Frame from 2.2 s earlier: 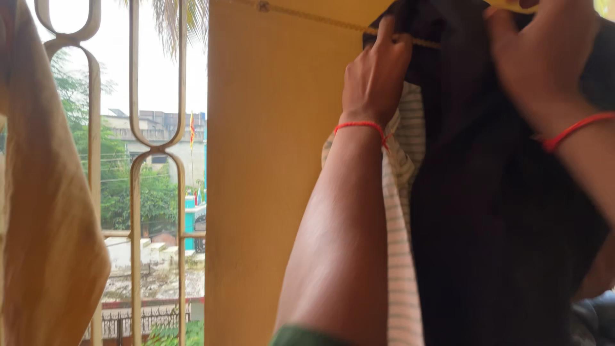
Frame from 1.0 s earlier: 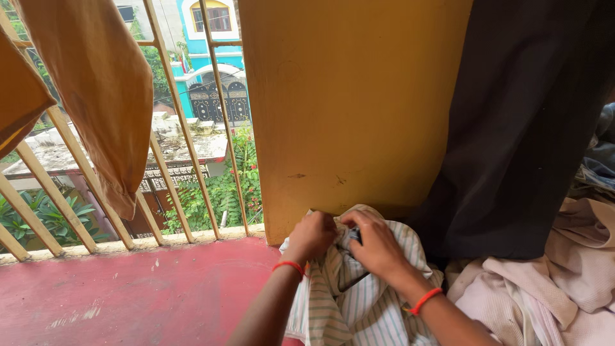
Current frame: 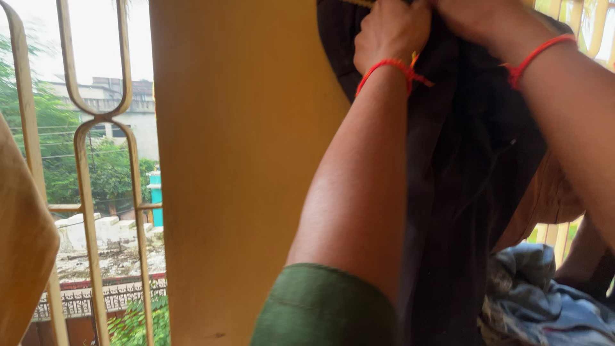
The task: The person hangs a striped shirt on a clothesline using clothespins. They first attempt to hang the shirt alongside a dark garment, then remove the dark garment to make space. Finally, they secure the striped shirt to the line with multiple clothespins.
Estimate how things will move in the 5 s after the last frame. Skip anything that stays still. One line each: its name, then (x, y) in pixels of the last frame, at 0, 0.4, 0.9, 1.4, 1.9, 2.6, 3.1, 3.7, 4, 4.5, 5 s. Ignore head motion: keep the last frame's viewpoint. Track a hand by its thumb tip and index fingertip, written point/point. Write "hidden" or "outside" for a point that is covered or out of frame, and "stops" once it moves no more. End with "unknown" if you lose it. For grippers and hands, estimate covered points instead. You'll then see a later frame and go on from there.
black trousers: (461, 163) (450, 144) (460, 134) (458, 98) (462, 75) (432, 75) (431, 81) (456, 56) (464, 56) (473, 97) (467, 136)
left hand: outside/(401, 16) outside outside outside outside outside outside outside/(320, 1) outside/(321, 10) (413, 25)/outside (378, 108)/(387, 53)
right hand: outside outside (435, 18)/(458, 19) outside outside outside outside outside outside outside (472, 102)/(507, 48)

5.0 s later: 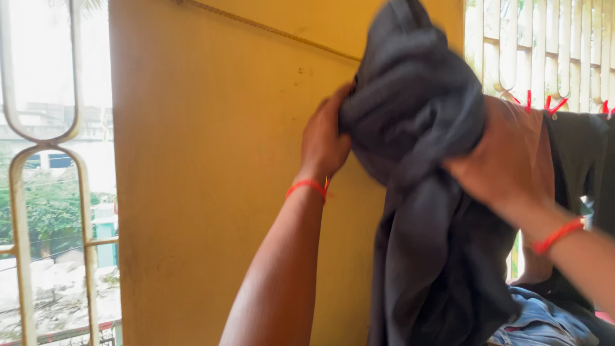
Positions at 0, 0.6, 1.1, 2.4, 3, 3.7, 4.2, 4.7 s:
white striped shirt: hidden outside outside outside outside outside outside (269, 265)
black trousers: (432, 183) outside outside outside stops
left hand: (339, 135)/(350, 81) (394, 331)/(397, 279) outside outside outside outside/(282, 325) (241, 292)/(232, 236) (92, 175)/(53, 137)
right hand: (433, 142)/(467, 93) (491, 327)/(497, 299) outside outside outside outside (333, 286)/(351, 286) (382, 62)/(404, 65)

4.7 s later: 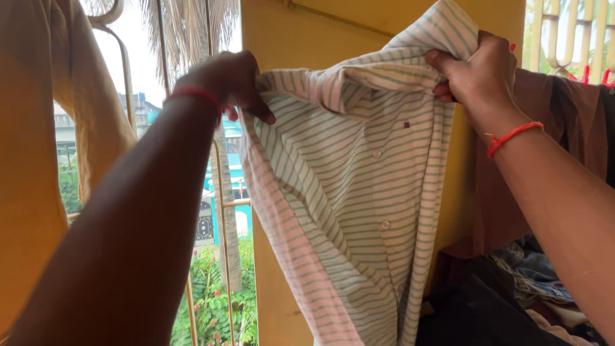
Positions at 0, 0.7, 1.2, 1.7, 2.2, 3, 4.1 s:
white striped shirt: (351, 187) (319, 148) (288, 125) (307, 78) (307, 73) (301, 77) (320, 89)
left hand: (268, 123)/(246, 105) outside outside outside outside outside outside
right hand: (430, 52)/(444, 52) (409, 34)/outside outside outside outside outside (391, 31)/(402, 18)

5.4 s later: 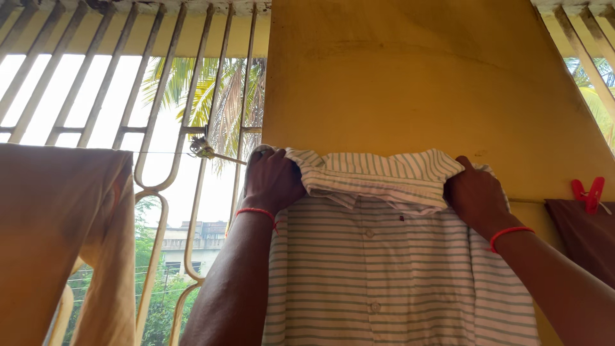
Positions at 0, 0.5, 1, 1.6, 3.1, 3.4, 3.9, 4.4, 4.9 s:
white striped shirt: (380, 259) (388, 257) (397, 254) (391, 249) (380, 261) (367, 263) (358, 262) (358, 255) (343, 250)
left hand: (314, 174)/(295, 168) (310, 173)/(293, 173) (310, 184)/(294, 182) (308, 189)/(296, 186) (301, 153)/(301, 153) (269, 198)/(245, 197) (240, 198)/(229, 191) (237, 126)/(237, 127) (241, 161)/(241, 160)
right hand: (447, 187)/(454, 179) (441, 192)/(448, 185) (456, 209)/(473, 216) (411, 171)/(404, 165) (377, 201)/(353, 171) (341, 180)/(338, 172) (320, 199)/(329, 183) (326, 205)/(330, 182) (282, 178)/(281, 158)

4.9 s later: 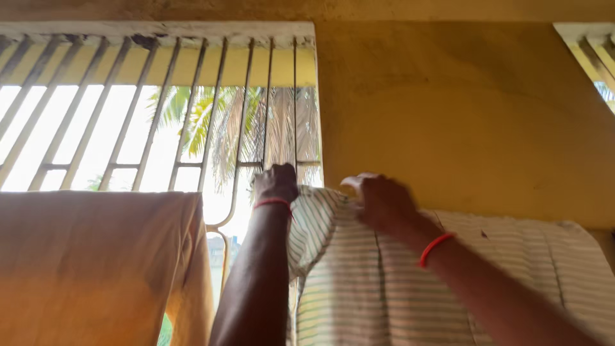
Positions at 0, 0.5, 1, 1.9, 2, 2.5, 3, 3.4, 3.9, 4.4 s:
white striped shirt: (418, 284) (417, 272) (419, 269) (419, 272) (420, 279) (426, 272) (428, 278) (429, 270) (428, 275) (432, 282)
left hand: (291, 186)/(290, 186) (295, 177)/(291, 180) (279, 212)/(290, 221) (276, 207)/(270, 181) (283, 207)/(274, 184) (298, 209)/(287, 198) (305, 190)/(301, 182) (294, 211)/(301, 183) (304, 225)/(297, 198) (297, 238)/(275, 204)
right hand: (350, 205)/(345, 184) (291, 247)/(287, 228) (315, 174)/(327, 186) (324, 134)/(322, 126) (318, 136)/(321, 122) (310, 172)/(305, 155) (312, 185)/(312, 182) (316, 183)/(314, 171) (307, 195)/(321, 197) (318, 212)/(313, 200)

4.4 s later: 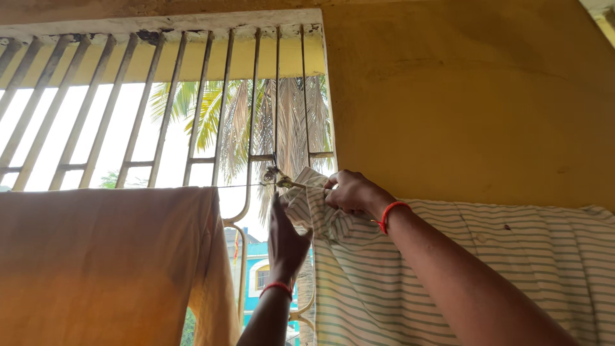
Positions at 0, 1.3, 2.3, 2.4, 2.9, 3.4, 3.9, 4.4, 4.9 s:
white striped shirt: (456, 274) (458, 273) (452, 266) (453, 268) (450, 268) (452, 263) (436, 269) (440, 268) (441, 266)
left hand: (313, 231)/(289, 196) (299, 227)/(282, 228) (292, 186)/(300, 177) (298, 188)/(306, 184) (297, 180)/(293, 183) (300, 176)/(301, 164) (267, 171)/(266, 169) (258, 177)/(259, 166) (270, 202)/(268, 203)
right hand: (334, 204)/(328, 191) (368, 213)/(364, 187) (362, 211)/(362, 184) (361, 210)/(358, 180) (363, 205)/(362, 177) (361, 205)/(361, 186) (358, 205)/(362, 197) (366, 209)/(366, 186) (347, 212)/(334, 181)

